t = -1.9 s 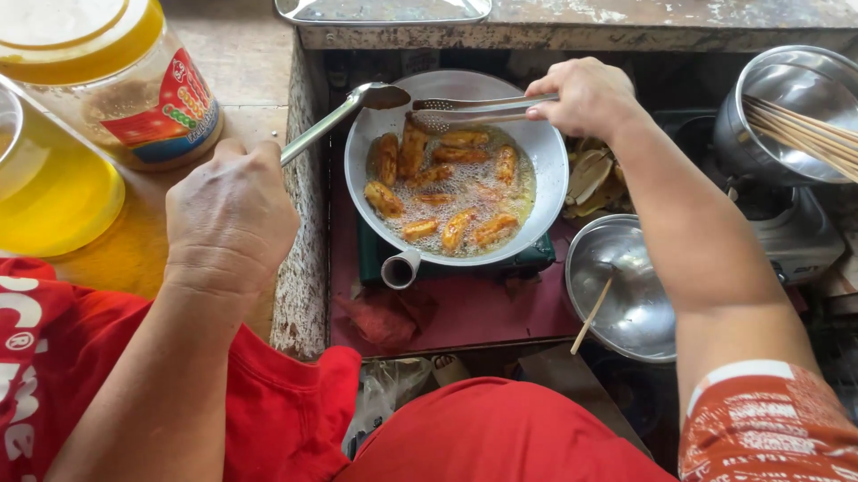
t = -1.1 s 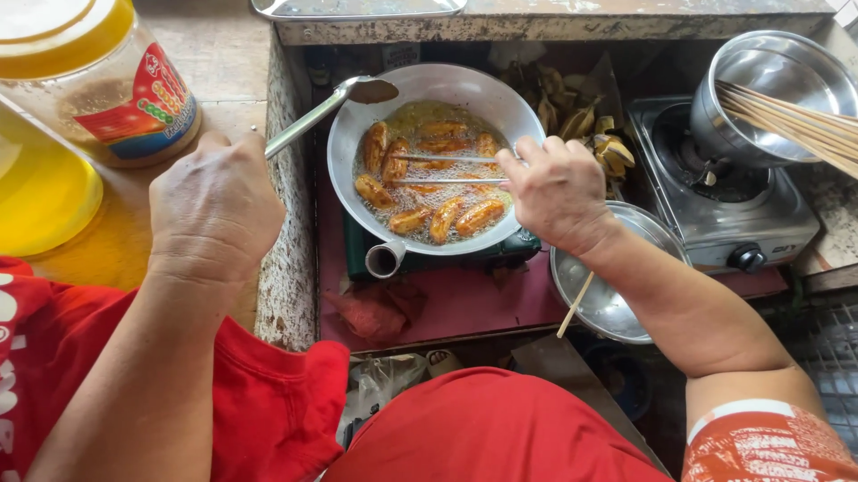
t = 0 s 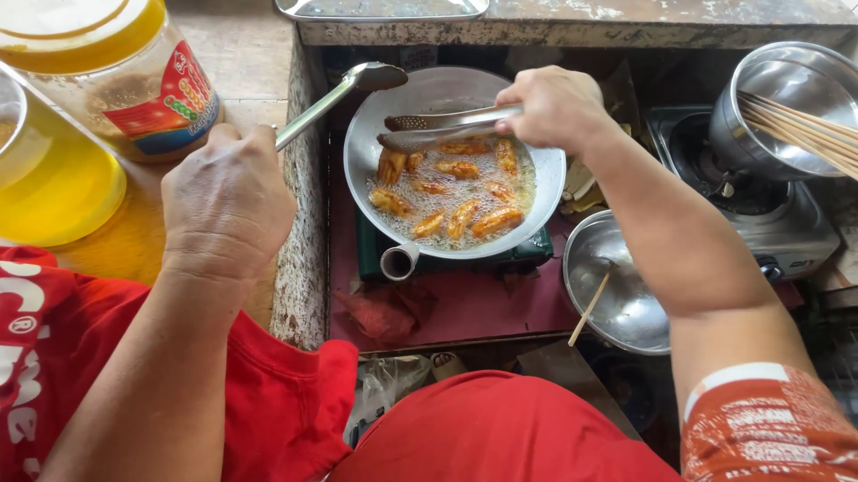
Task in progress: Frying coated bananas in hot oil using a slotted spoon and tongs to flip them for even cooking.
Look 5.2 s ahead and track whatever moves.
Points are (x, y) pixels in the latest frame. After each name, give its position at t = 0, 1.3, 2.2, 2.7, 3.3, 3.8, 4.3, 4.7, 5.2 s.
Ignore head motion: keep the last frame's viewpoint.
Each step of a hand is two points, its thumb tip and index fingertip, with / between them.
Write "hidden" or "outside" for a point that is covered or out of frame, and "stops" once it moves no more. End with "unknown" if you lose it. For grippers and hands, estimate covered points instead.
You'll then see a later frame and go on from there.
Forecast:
long metal spoon: (330, 100) (344, 115) (348, 112) (350, 113) stops
metal tongs: (449, 127) (447, 198) (543, 186) (492, 156) (538, 202) (489, 189) (544, 195) (527, 197) (533, 187)
fried banana piece: (461, 220) (461, 220) (461, 220) (461, 220) (466, 221) (442, 183) (486, 212) stops
fried banana piece: (428, 224) (428, 224) (428, 224) (428, 224) (428, 224) (394, 170) (413, 194) stops
fried banana piece: (390, 202) (390, 202) (390, 202) (443, 170) (458, 180) hidden hidden hidden hidden
left hand: (258, 169)/(261, 152) (269, 175)/(275, 143) (267, 175)/(274, 160) (268, 177)/(277, 164) (273, 173)/(279, 163) (271, 176)/(281, 165) (272, 178)/(280, 163) (276, 170)/(280, 161) (274, 170)/(281, 161)
right hand: (494, 125)/(497, 109) (491, 207)/(496, 201) (590, 181)/(592, 183) (529, 141)/(526, 147) (580, 191)/(576, 198) (523, 199)/(534, 182) (583, 196)/(588, 195) (582, 192)/(579, 196) (576, 188)/(568, 178)

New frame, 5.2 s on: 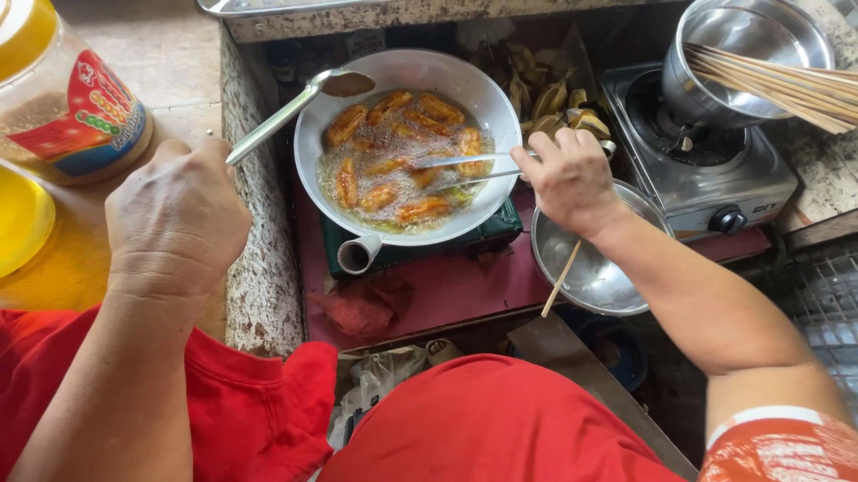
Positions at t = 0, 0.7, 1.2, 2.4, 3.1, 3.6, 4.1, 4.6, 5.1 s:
metal tongs: (489, 165) (492, 133) (518, 144) (508, 163) (474, 105) (480, 156) (455, 96) (468, 100) (424, 122)
fried banana piece: (440, 108) (440, 108) (440, 108) (440, 108) (440, 108) (440, 108) (390, 98) hidden hidden
fried banana piece: (471, 147) (471, 147) (459, 163) (449, 152) stops
left hand: (213, 177)/(222, 167) (209, 185)/(220, 170) (212, 183)/(221, 172) (217, 186)/(227, 174) (238, 193)/(249, 186) (224, 194)/(234, 188) (210, 193)/(212, 173) stops
right hand: (532, 161)/(523, 151) (530, 138)/(544, 138) (566, 140)/(590, 155) (533, 178)/(547, 142) (504, 99)/(524, 108) (518, 160)/(546, 142) (481, 90)/(513, 101) (493, 99)/(536, 95) (449, 110)/(481, 108)

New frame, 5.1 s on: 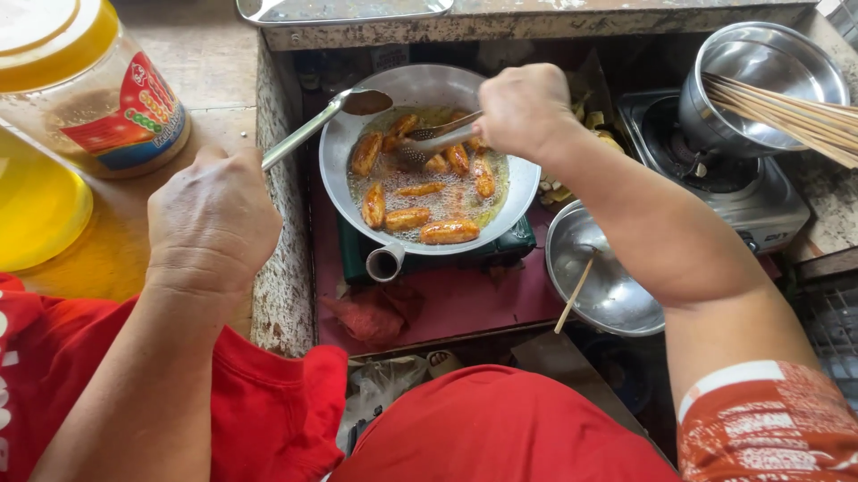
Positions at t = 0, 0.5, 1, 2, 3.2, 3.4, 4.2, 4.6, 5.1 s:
long metal spoon: (319, 120) (327, 118) (327, 120) (326, 113) (318, 113) (319, 114) (316, 105) stops
metal tongs: (449, 135) (529, 185) (508, 171) (484, 196) (450, 167) (485, 185) (492, 151) (467, 135) (416, 137)
fried banana piece: (449, 232) (449, 232) (449, 232) (438, 200) (428, 220) (428, 220) hidden hidden hidden
left hand: (242, 192)/(250, 175) (247, 189)/(254, 177) (250, 188)/(257, 176) (247, 189)/(250, 173) (241, 187)/(249, 173) (240, 189)/(248, 171) (238, 173)/(246, 164) stops
right hand: (474, 125)/(505, 125) (570, 200)/(590, 170) (549, 190)/(571, 174) (513, 207)/(527, 183) (500, 157)/(511, 164) (519, 197)/(541, 176) (532, 165)/(562, 157) (498, 147)/(519, 124) (441, 120)/(453, 115)

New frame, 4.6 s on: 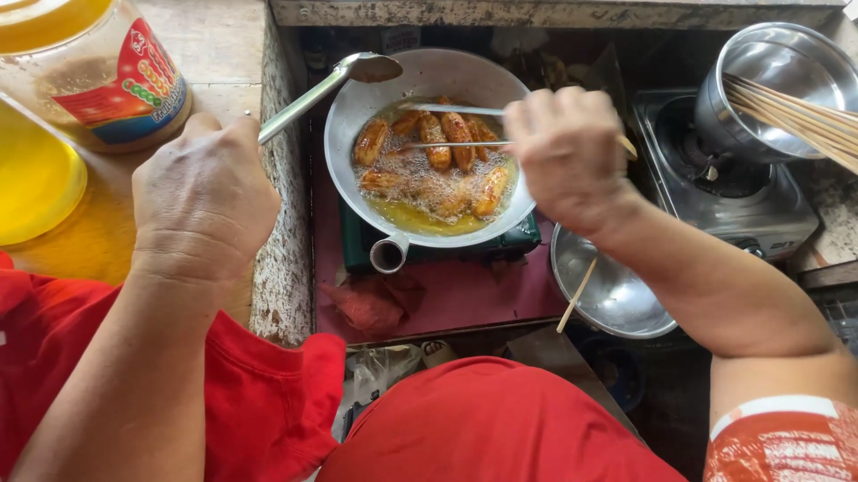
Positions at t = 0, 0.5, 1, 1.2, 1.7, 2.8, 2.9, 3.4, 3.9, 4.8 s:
metal tongs: (480, 127) (427, 127) (424, 151) (435, 158) (449, 143) (492, 145) (494, 125) (554, 135) (515, 188) (516, 213)
fried banana piece: (370, 142) (369, 145) (367, 172) (360, 180) (391, 155) stops
right hand: (511, 141)/(534, 118) (454, 110)/(467, 105) (451, 149)/(470, 129) (465, 139)/(498, 150) (472, 147)/(504, 139) (525, 159)/(550, 143) (537, 137)/(553, 129) (595, 152)/(619, 117) (554, 199)/(579, 188) (553, 221)/(575, 197)

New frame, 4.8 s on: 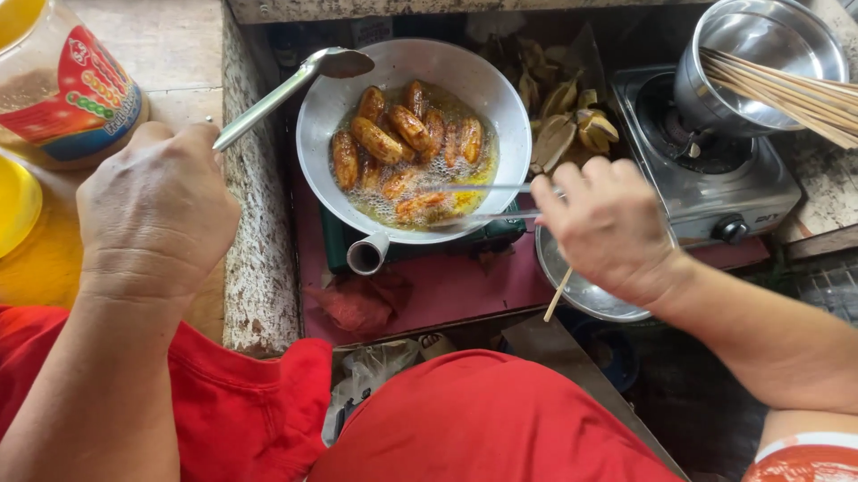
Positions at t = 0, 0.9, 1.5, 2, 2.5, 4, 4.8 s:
long metal spoon: (287, 88) (288, 92) (290, 91) (289, 91) (293, 93) (311, 139) (326, 69)
metal tongs: (493, 204) (494, 105) (451, 179) (532, 111) (417, 117) (503, 205) (490, 166)
left hand: (203, 167)/(215, 151) (205, 166)/(216, 155) (210, 162)/(218, 153) (204, 167)/(216, 154) (211, 170)/(219, 155) (207, 185)/(221, 171) (231, 164)/(224, 148)
right hand: (531, 209)/(551, 184) (526, 120)/(559, 112) (491, 185)/(517, 177) (572, 120)/(592, 117) (444, 128)/(471, 127) (553, 235)/(574, 216) (529, 184)/(553, 180)

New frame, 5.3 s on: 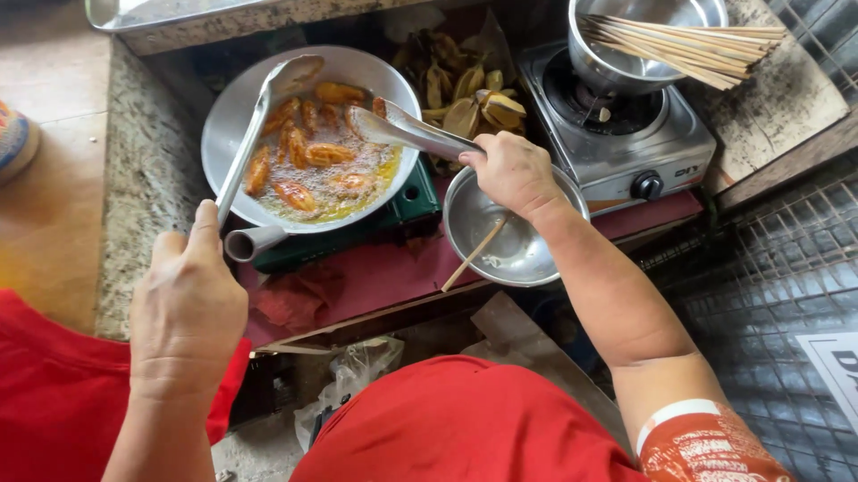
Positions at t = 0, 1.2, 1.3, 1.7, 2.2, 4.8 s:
long metal spoon: (260, 120) (512, 262) (512, 268) (506, 272) stops
metal tongs: (422, 135) (540, 219) (536, 227) (526, 225) (544, 245) (544, 245)
left hand: (208, 249)/(204, 199) (497, 300)/(493, 303) (489, 297)/(480, 302) (481, 252)/(451, 266) (418, 263)/(421, 263) (406, 242)/(411, 246)
right hand: (463, 152)/(477, 157) (570, 255)/(594, 244) (565, 260)/(588, 245) (553, 254)/(575, 227) (653, 304)/(668, 284) (553, 459)/(552, 470)

